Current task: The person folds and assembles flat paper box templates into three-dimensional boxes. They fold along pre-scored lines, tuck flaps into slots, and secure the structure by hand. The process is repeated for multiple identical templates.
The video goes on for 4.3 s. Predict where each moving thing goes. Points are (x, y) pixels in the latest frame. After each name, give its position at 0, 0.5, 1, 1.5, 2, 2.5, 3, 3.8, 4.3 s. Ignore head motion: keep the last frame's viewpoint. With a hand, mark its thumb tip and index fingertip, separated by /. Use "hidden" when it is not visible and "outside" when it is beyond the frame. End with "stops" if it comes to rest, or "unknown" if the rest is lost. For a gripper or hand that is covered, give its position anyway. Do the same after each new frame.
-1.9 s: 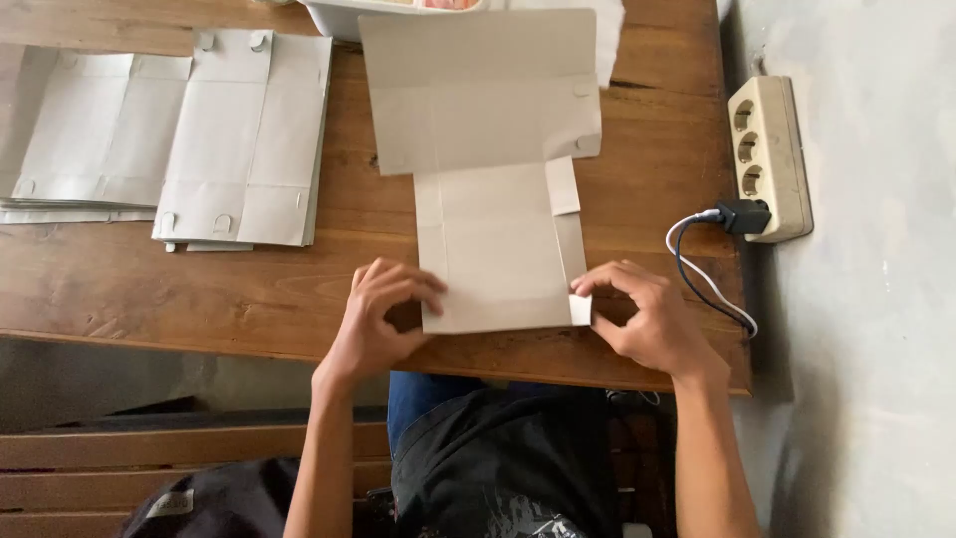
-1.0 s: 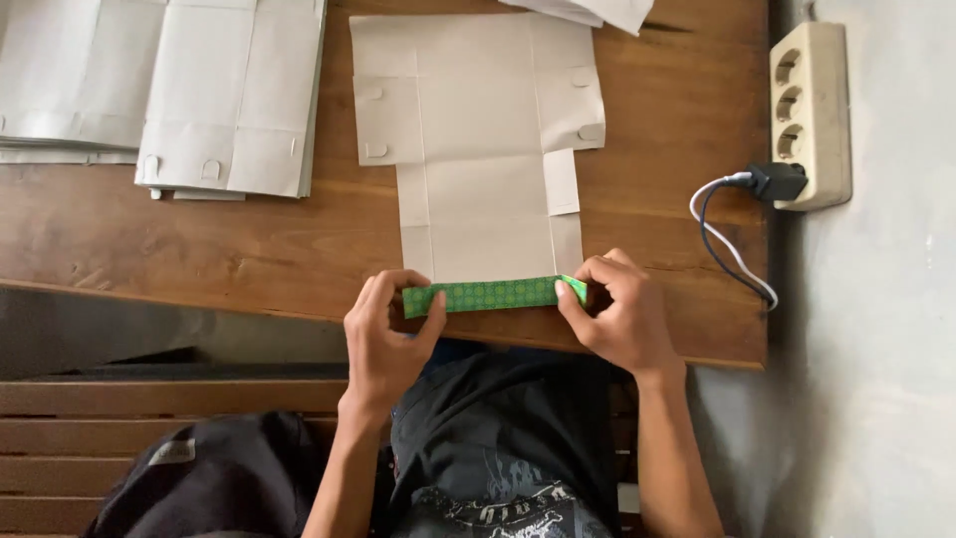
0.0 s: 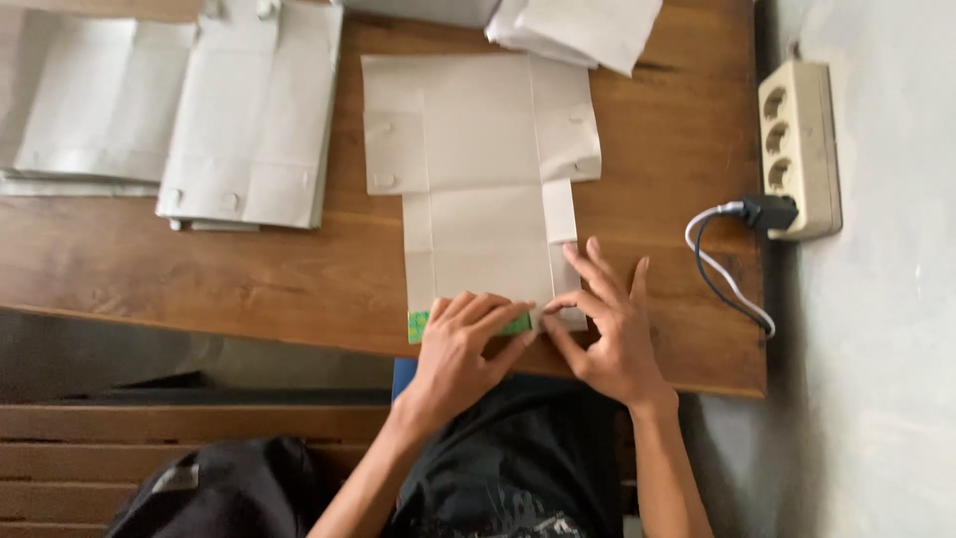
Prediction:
right hand: (545, 315)/(552, 314) (548, 319)/(545, 273) (557, 317)/(545, 277) (559, 333)/(546, 273) (552, 312)/(543, 277) (559, 325)/(540, 280) (553, 308)/(544, 281) (549, 321)/(541, 282) (544, 316)/(540, 283)

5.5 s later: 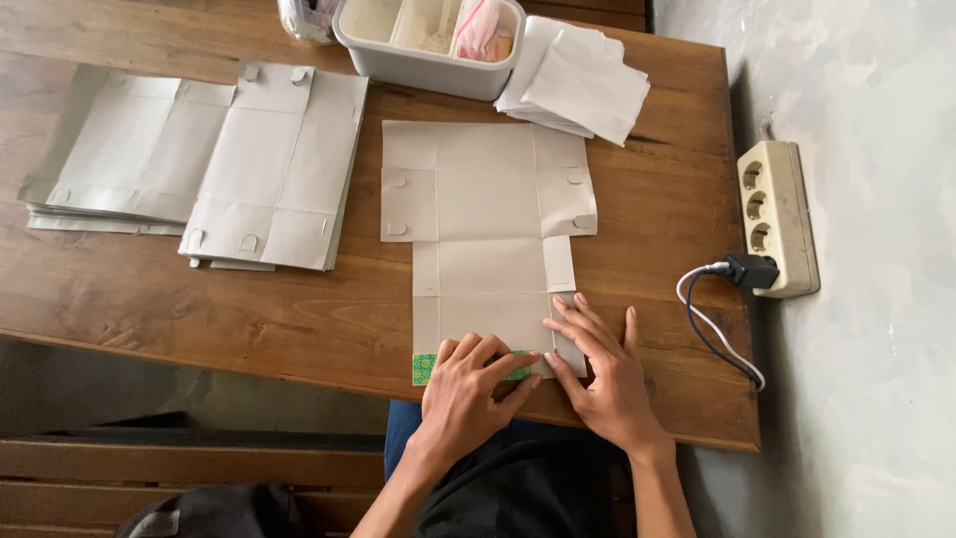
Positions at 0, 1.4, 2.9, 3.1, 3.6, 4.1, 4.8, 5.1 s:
left hand: (538, 375)/(536, 357) (538, 373)/(536, 353) (451, 384)/(441, 352) (444, 371)/(441, 352) (441, 374)/(440, 356) (445, 352)/(441, 330) (436, 374)/(437, 339) (440, 362)/(441, 334)
right hand: (547, 356)/(541, 324) (548, 366)/(541, 322) (505, 366)/(484, 352) (462, 365)/(490, 351) stops

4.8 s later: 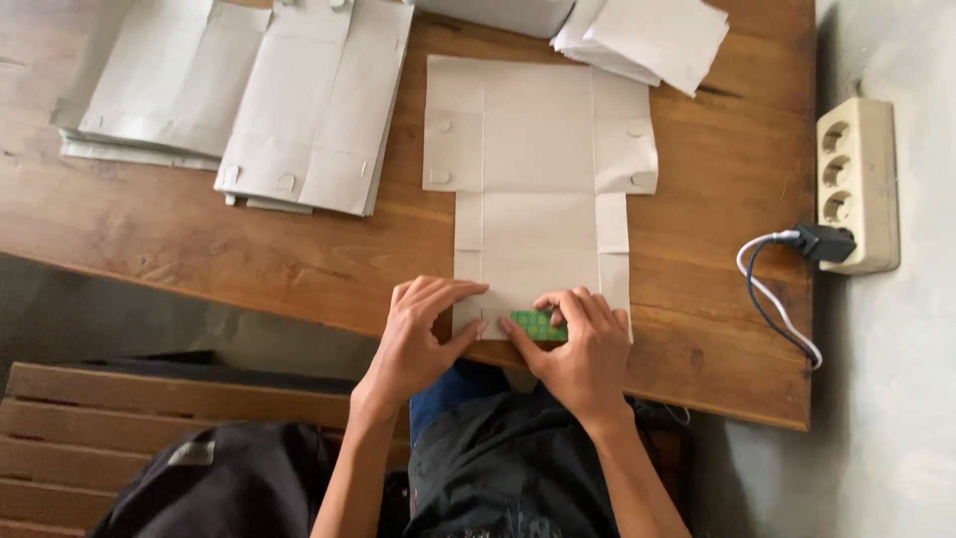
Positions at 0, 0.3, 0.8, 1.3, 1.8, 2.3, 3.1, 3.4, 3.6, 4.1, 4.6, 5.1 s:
green patterned paper box template with gray back: (539, 205) (540, 206) (542, 203) (542, 206) (539, 204) (556, 224) (557, 216) (564, 221) stops
left hand: (478, 332)/(481, 296) (483, 320)/(486, 292) (483, 335)/(487, 289) (487, 336)/(488, 289) (492, 337)/(492, 311) (476, 378)/(502, 377) (592, 371)/(626, 288) (582, 381)/(618, 303) (596, 374)/(605, 288) (601, 375)/(607, 313) (587, 352)/(605, 308) (586, 356)/(602, 298)
right hand: (498, 323)/(541, 315) (499, 326)/(542, 316) (501, 322)/(541, 314) (504, 325)/(542, 316) (587, 334)/(598, 305) (652, 363)/(629, 343) (672, 347)/(655, 316) (648, 334)/(649, 303) (638, 335)/(622, 314) (607, 352)/(629, 307) (600, 330)/(647, 296) (608, 279)/(652, 262)

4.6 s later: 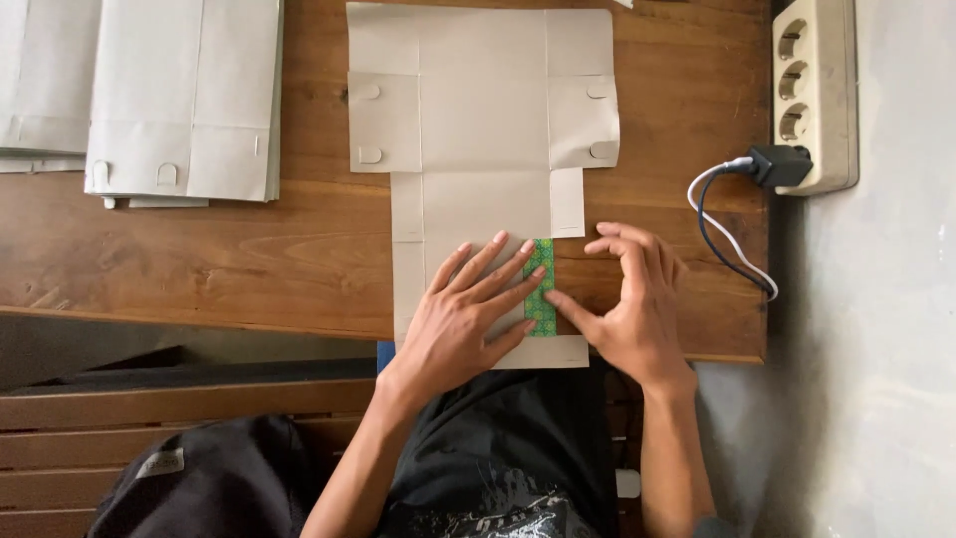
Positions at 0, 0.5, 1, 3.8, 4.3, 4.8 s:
right hand: (546, 296)/(592, 253) (550, 240)/(594, 215) (552, 313)/(577, 235) (549, 292)/(551, 253) (548, 310)/(549, 248) (551, 255)/(551, 240)

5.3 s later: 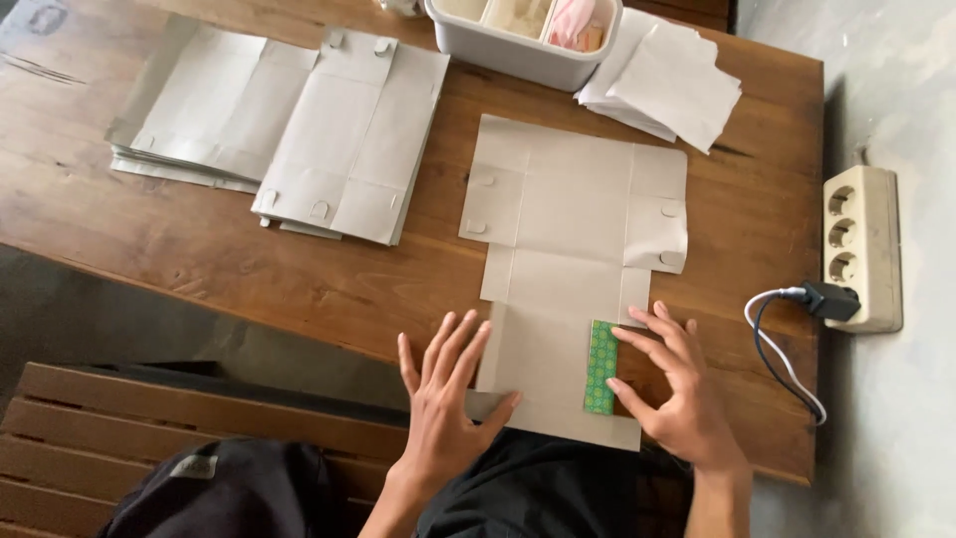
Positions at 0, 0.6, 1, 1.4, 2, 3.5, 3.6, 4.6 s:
left hand: (518, 390)/(489, 325) (515, 382)/(527, 336) (508, 331)/(514, 312) (513, 333)/(518, 298) (510, 382)/(522, 297) (517, 330)/(516, 287) (518, 342)/(517, 288) (513, 305)/(516, 282)
right hand: (610, 382)/(611, 334) (528, 391)/(525, 339) stops

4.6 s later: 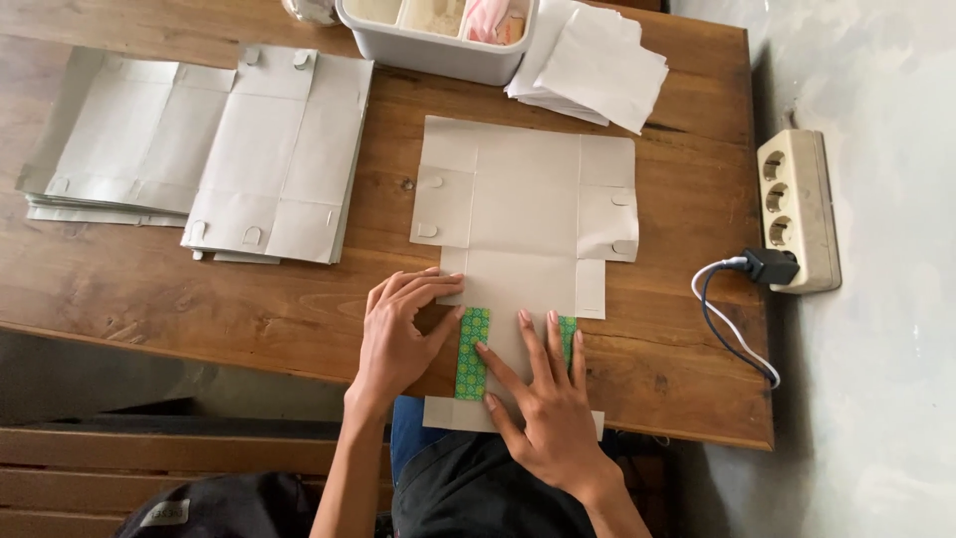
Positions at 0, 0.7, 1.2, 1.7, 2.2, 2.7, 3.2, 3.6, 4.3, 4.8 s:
green patterned paper box template with gray back: (521, 266) (522, 264) (523, 264) (523, 263) (525, 267) (518, 348) (543, 451) (504, 380) (478, 325) (497, 327)
left hand: (462, 310)/(463, 286) (472, 376)/(471, 295) (475, 394)/(473, 296) (474, 348)/(471, 294) (455, 333)/(475, 303) (445, 405)/(447, 401) (445, 433)/(414, 430) (523, 341)/(531, 269) (548, 270)/(553, 201) (544, 281)/(555, 220)
right hand: (485, 395)/(476, 344) (485, 396)/(476, 345) (485, 396)/(478, 343) (486, 395)/(478, 342) (591, 386)/(535, 351) (675, 450)/(647, 433) (679, 353)/(667, 321) (569, 273)/(576, 267) (551, 246)/(568, 239) (557, 222)/(561, 202)

